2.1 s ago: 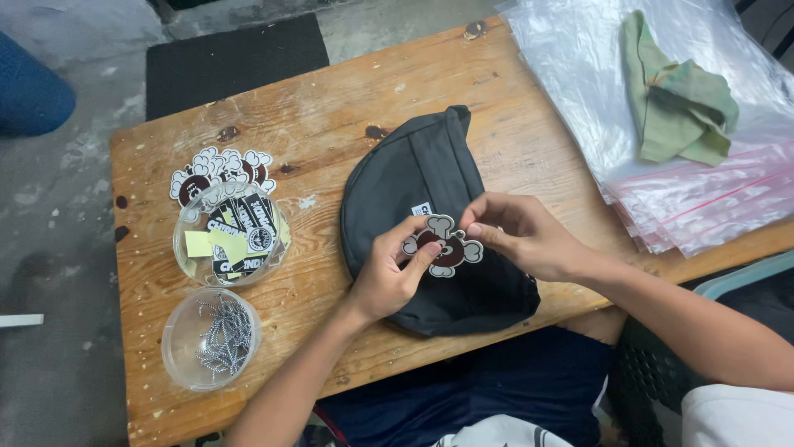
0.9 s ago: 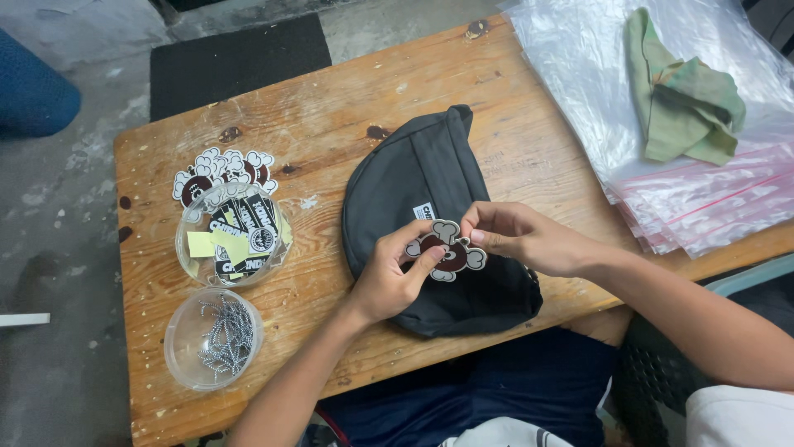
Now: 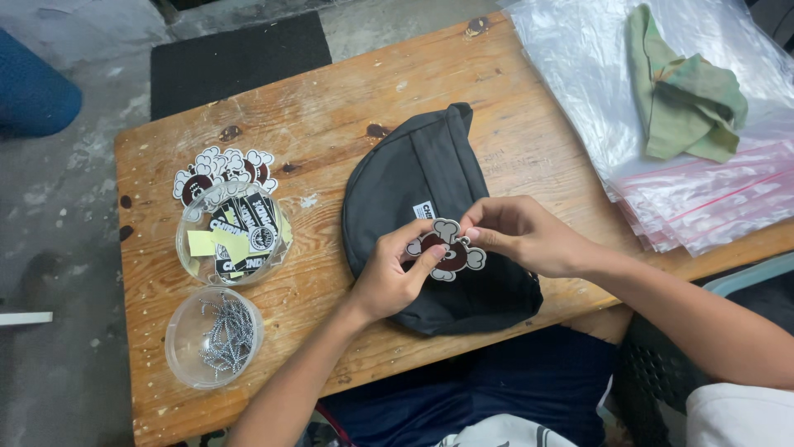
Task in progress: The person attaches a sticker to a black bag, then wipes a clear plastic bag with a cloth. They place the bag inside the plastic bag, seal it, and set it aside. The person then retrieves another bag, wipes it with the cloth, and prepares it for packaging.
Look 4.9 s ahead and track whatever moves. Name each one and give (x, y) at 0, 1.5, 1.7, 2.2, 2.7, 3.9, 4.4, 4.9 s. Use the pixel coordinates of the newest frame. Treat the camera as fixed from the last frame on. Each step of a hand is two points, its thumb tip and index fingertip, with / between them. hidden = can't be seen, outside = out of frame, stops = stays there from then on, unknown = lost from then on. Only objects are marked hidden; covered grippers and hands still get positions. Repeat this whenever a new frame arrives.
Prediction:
brown and white crossbones tag: (445, 250) (482, 272) (487, 275) (500, 275) (498, 271) stops
left hand: (442, 247)/(452, 231) (476, 269)/(484, 255) (480, 273)/(493, 228) (507, 249)/(525, 245) (535, 272)/(533, 260) (529, 258)/(532, 258) (523, 258)/(525, 260) (520, 267)/(517, 271)
right hand: (458, 235)/(458, 243) (523, 268)/(522, 264) (519, 269)/(518, 265) (530, 263)/(527, 257) (533, 263)/(539, 260) (547, 290)/(546, 283) (541, 264)/(544, 263) (539, 262)/(543, 262)

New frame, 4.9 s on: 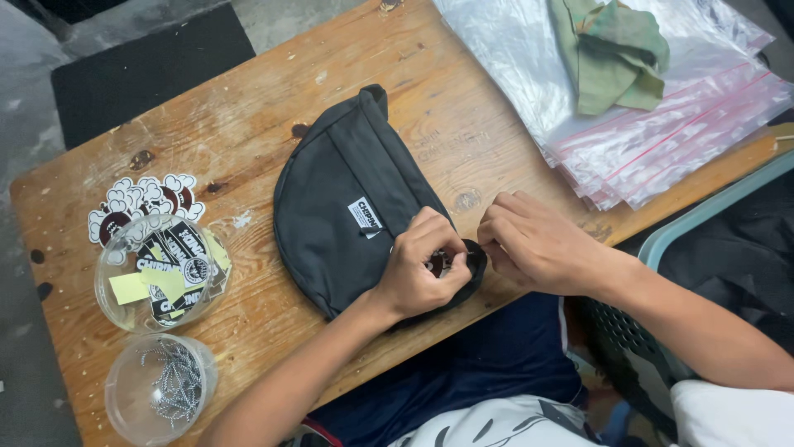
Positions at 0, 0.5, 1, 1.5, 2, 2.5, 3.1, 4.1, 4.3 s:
left hand: (465, 253)/(462, 259) (468, 256)/(468, 261) (475, 256)/(475, 248) (473, 253)/(469, 256) (470, 253)/(470, 253) (470, 253)/(469, 254) (443, 267)/(470, 234) (431, 242)/(455, 205) (431, 242)/(455, 204)
right hand: (484, 244)/(487, 244) (482, 245)/(488, 246) (475, 240)/(474, 241) (484, 267)/(491, 257) (485, 267)/(485, 259) (474, 262)/(482, 262) (492, 262)/(501, 261) (448, 253)/(442, 252) (447, 256)/(443, 259)

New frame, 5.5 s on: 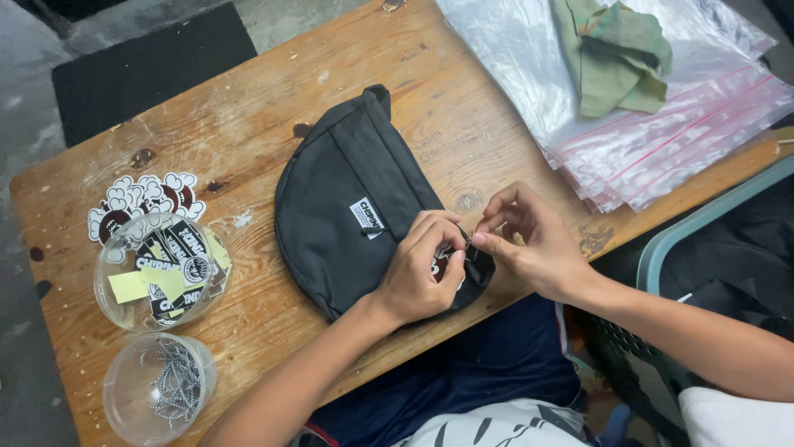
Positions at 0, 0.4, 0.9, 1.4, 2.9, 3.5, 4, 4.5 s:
right hand: (472, 241)/(484, 215) (469, 237)/(488, 215) (463, 243)/(481, 227) (468, 259)/(469, 242) (470, 260)/(470, 249) (475, 246)/(466, 240) (474, 247)/(466, 240) (470, 251)/(460, 249)

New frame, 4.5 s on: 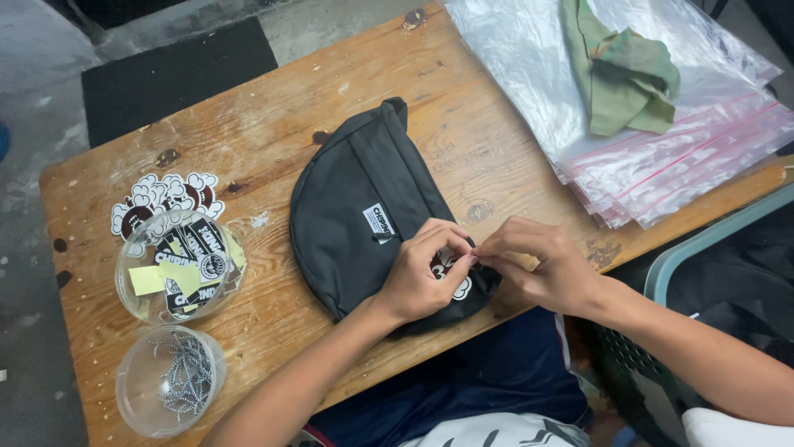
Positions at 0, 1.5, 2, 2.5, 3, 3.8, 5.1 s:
right hand: (480, 258)/(470, 256) (473, 256)/(484, 252) (479, 258)/(484, 256) (479, 262)/(489, 262) (478, 266)/(486, 267) (481, 258)/(483, 269) (463, 260)/(476, 259)

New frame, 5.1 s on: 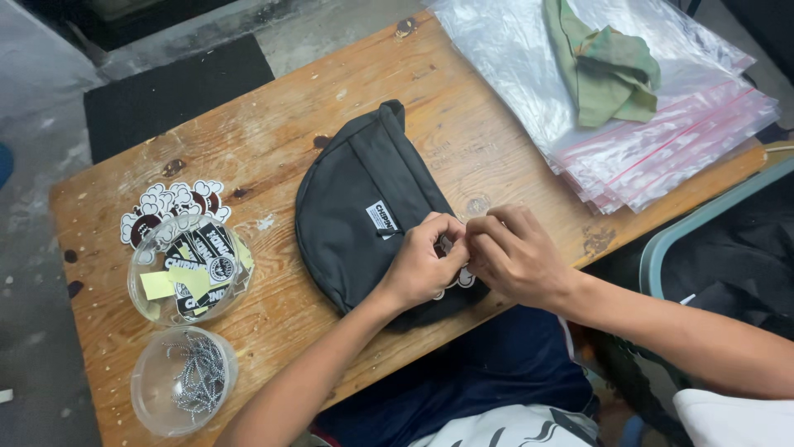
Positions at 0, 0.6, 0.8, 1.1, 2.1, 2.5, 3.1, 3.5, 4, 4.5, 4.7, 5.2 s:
black waist bag: (377, 215) (377, 215) (377, 215) (377, 215) (377, 215) (377, 215) (377, 215) (385, 225) (406, 235) (750, 285) outside outside
brown and white crossbones tag: (452, 263) (457, 263) (462, 264) (460, 267) (456, 262) (458, 263) (458, 262) (452, 262) (413, 311) (607, 280) (758, 302) outside
left hand: (466, 241)/(462, 247) (473, 242)/(468, 248) (477, 243)/(472, 249) (476, 246)/(477, 249) (468, 241)/(466, 249) (467, 245)/(462, 253) (466, 266)/(466, 246) (469, 370)/(468, 381) (389, 366)/(364, 355) (557, 266)/(549, 237) (755, 272)/(767, 244) outside
right hand: (465, 247)/(477, 246) (481, 252)/(482, 246) (483, 252)/(484, 247) (478, 252)/(480, 250) (472, 245)/(486, 241) (473, 249)/(495, 246) (482, 221)/(490, 222) (384, 166)/(392, 142) (443, 149)/(482, 155) outside outside outside

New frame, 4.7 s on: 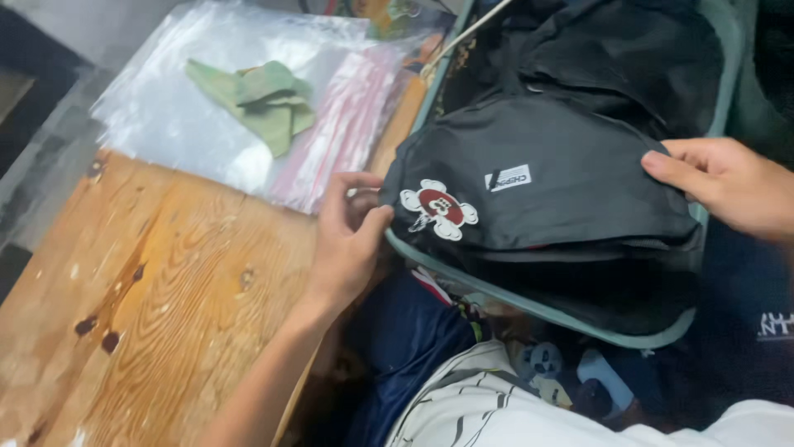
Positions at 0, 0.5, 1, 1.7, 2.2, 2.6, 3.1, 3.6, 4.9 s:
black waist bag: (540, 180) (652, 158) (580, 242) (470, 217) (470, 217) (470, 217) hidden hidden hidden
brown and white crossbones tag: (439, 207) (551, 152) (491, 256) (476, 251) (476, 251) (476, 251) hidden hidden hidden
green cloth: (262, 99) (262, 99) (262, 99) (242, 117) (234, 89) (187, 246) (178, 364) (254, 383) (147, 369)
clear plastic zip bag: (248, 106) (248, 106) (248, 106) (248, 106) (219, 137) (170, 248) (141, 347) stops
left hand: (388, 210)/(379, 186) (503, 125)/(509, 105) (466, 239)/(452, 232) (258, 200)/(259, 189) (210, 182)/(209, 178) (196, 361)/(192, 355) (119, 433)/(118, 418) (126, 412)/(106, 384) (218, 421)/(90, 418)
right hand: (645, 158)/(637, 195) (774, 149)/(760, 181) (666, 260)/(722, 288) (235, 126)/(225, 84) (231, 78)/(210, 69) (173, 240)/(145, 236) (146, 396)/(99, 388) (225, 415)/(185, 436) (160, 391)/(87, 400)

